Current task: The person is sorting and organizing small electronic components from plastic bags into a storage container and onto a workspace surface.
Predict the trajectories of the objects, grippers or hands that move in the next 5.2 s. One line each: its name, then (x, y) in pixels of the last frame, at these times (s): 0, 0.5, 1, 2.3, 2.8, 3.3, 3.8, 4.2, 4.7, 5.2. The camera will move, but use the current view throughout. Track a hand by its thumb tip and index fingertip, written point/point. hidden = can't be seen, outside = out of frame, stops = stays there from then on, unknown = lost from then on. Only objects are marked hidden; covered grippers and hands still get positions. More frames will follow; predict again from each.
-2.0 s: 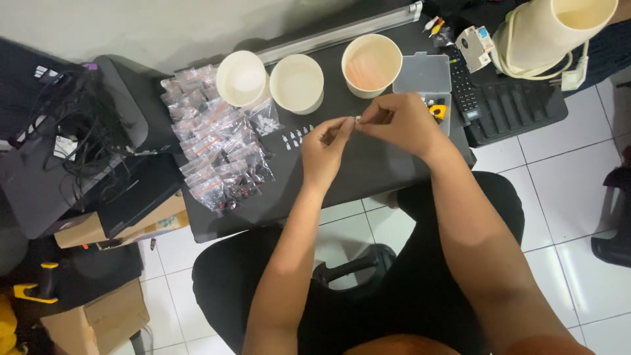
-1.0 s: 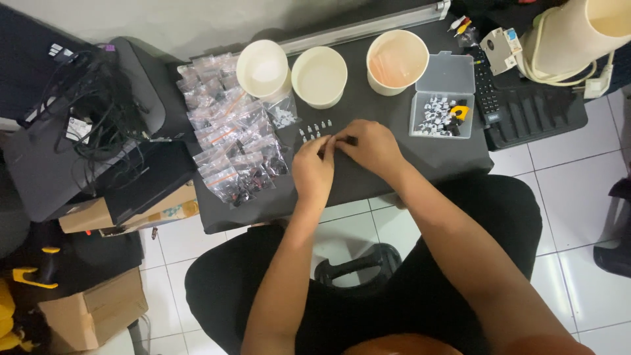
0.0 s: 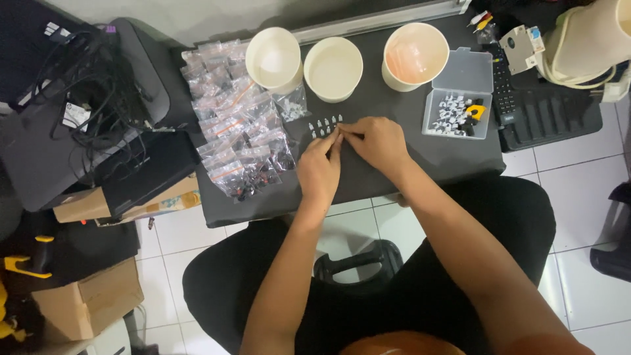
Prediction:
small white cable clip: hidden hidden hidden hidden hidden hidden (445, 100) (444, 105) (412, 122) (354, 135)
left hand: (340, 138)/(338, 129) (342, 143)/(341, 133) (341, 141)/(339, 132) (341, 140)/(337, 131) (378, 138)/(376, 128) (447, 115)/(441, 127) (454, 96)/(450, 100) (453, 103)/(448, 108) (422, 119)/(416, 123) (353, 143)/(355, 137)
right hand: (347, 133)/(341, 127) (349, 135)/(345, 129) (348, 132)/(342, 126) (344, 130)/(343, 128) (384, 125)/(381, 119) (450, 106)/(448, 106) (463, 106)/(460, 103) (458, 106)/(466, 107) (425, 134)/(428, 118) (361, 141)/(361, 129)

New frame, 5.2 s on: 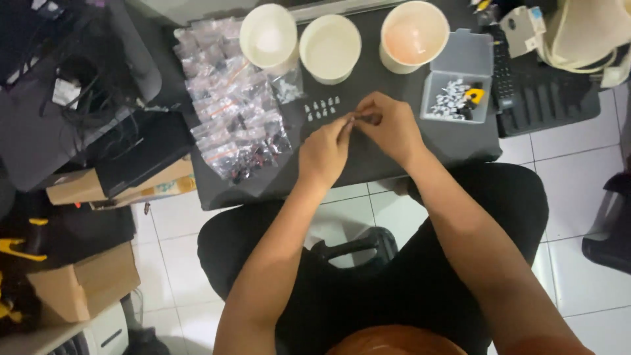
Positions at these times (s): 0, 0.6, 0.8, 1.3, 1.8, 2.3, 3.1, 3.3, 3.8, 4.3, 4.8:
small white cable clip: (352, 117) (340, 107) stops
left hand: (350, 124)/(353, 119) (335, 128)/(338, 118) (335, 128)/(337, 117) (338, 131)/(339, 118) (356, 138)/(354, 122) (437, 105)/(433, 116) (456, 99)/(445, 105) (460, 100)/(452, 101) (452, 95)/(441, 106) (463, 95)/(460, 73) (454, 94)/(452, 76)
right hand: (359, 123)/(359, 111) (340, 108)/(348, 105) (341, 108)/(349, 106) (344, 110)/(348, 108) (361, 119)/(356, 111) (473, 101)/(470, 95) (469, 107)/(466, 115) (468, 98)/(466, 96) (469, 100)/(474, 110) (455, 96)/(460, 104) (450, 95)/(452, 89)

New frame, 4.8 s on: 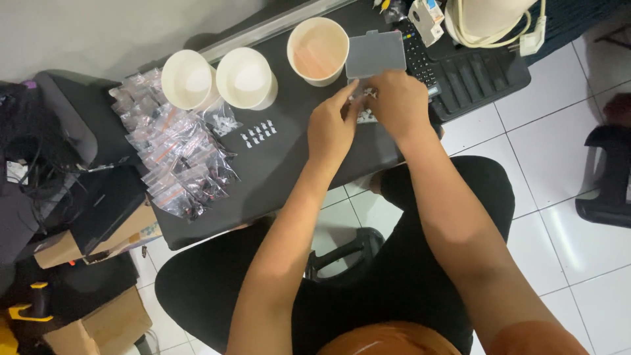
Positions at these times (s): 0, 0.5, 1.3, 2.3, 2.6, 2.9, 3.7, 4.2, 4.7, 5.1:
small white cable clip: hidden (358, 91) (261, 153) (253, 154) stops
small white cable clip: hidden (365, 92) (284, 142) (260, 148) stops
left hand: (360, 100)/(357, 82) (356, 97)/(355, 94) (257, 156)/(256, 156) (250, 157)/(246, 157) (251, 155)/(246, 155) (252, 156)/(248, 155) (250, 157)/(247, 157) (328, 142)/(327, 138) (354, 106)/(355, 117) (365, 98)/(363, 104)
right hand: (371, 97)/(371, 90) (370, 94)/(368, 91) (287, 150)/(278, 138) (257, 149)/(259, 147) (258, 149)/(260, 147) (257, 149)/(259, 147) (258, 149)/(259, 147) (371, 80)/(380, 90) (379, 89)/(381, 92) (379, 88)/(379, 85)

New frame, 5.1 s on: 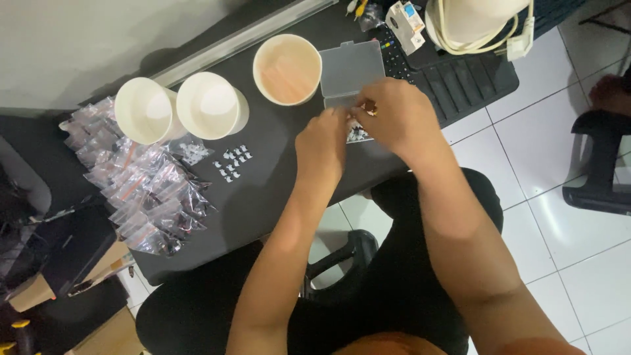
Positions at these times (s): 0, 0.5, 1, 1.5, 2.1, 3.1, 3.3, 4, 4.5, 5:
small white cable clip: hidden (344, 98) (270, 149) (248, 169) stops
left hand: (346, 124)/(344, 130) (320, 139)/(318, 123) (241, 186)/(243, 178) (227, 190)/(227, 180) (238, 188)/(243, 183) (236, 189)/(232, 175) (234, 190)/(232, 175) (232, 193)/(234, 183) (235, 192)/(235, 184) (277, 174)/(280, 168)
right hand: (360, 112)/(360, 107) (351, 105)/(345, 93) (264, 163)/(260, 153) (243, 176)/(238, 170) (243, 174)/(240, 167) (249, 189)/(248, 183) (248, 186)/(250, 180) (246, 179)/(247, 177) (249, 182)/(249, 177) (315, 139)/(318, 136)

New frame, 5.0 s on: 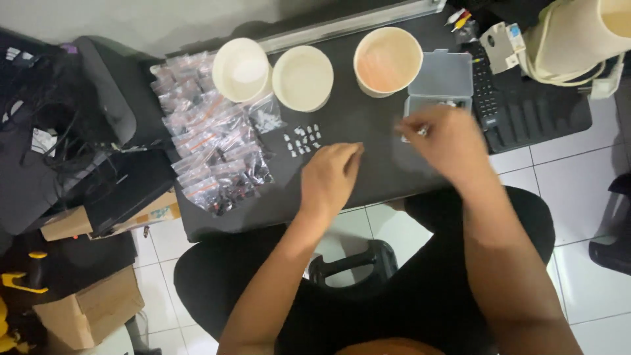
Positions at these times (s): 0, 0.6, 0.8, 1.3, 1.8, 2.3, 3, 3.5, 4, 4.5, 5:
small white cable clip: hidden hidden hidden hidden (447, 114) (446, 114) (359, 140) (318, 142) (315, 144) (316, 143) hidden
left hand: (357, 153)/(360, 148) (412, 130)/(411, 139) (412, 129)/(414, 137) (416, 130)/(422, 128) (450, 122)/(441, 117) (445, 117)/(437, 115) (339, 155)/(332, 148) (298, 159)/(295, 158) (299, 165)/(295, 159) (304, 164)/(299, 159) (340, 143)/(338, 142)
right hand: (402, 128)/(403, 126) (437, 126)/(434, 123) (439, 128)/(441, 129) (443, 127)/(440, 122) (459, 112)/(454, 112) (459, 114)/(454, 109) (365, 136)/(361, 130) (320, 143)/(323, 139) (320, 142)/(320, 140) (321, 145)/(322, 142) (384, 89)/(388, 84)

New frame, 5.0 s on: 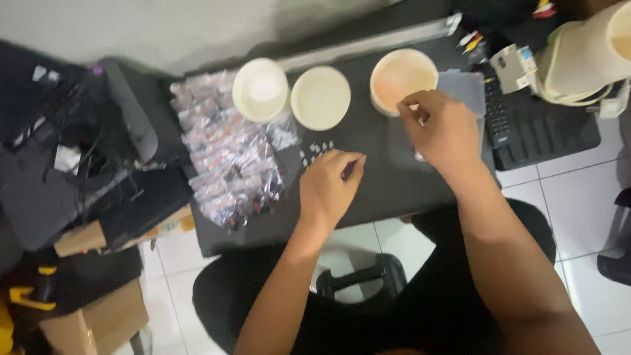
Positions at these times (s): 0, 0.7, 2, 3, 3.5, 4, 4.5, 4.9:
small clear zip bag: hidden (400, 82) (330, 182) (315, 174) (312, 191) (316, 205) (302, 202) (301, 200)
left hand: (362, 160)/(359, 160) (395, 83)/(395, 86) (320, 195)/(318, 187) (323, 195)/(305, 160) (321, 192)/(308, 170) (318, 194)/(310, 191) (313, 204)/(301, 189) (322, 211)/(305, 175)
right hand: (404, 108)/(407, 104) (411, 94)/(410, 92) (344, 175)/(334, 172) (336, 174)/(324, 154) (323, 192)/(315, 172) (327, 189)/(320, 182) (319, 200)/(315, 188) (315, 197)/(309, 190)

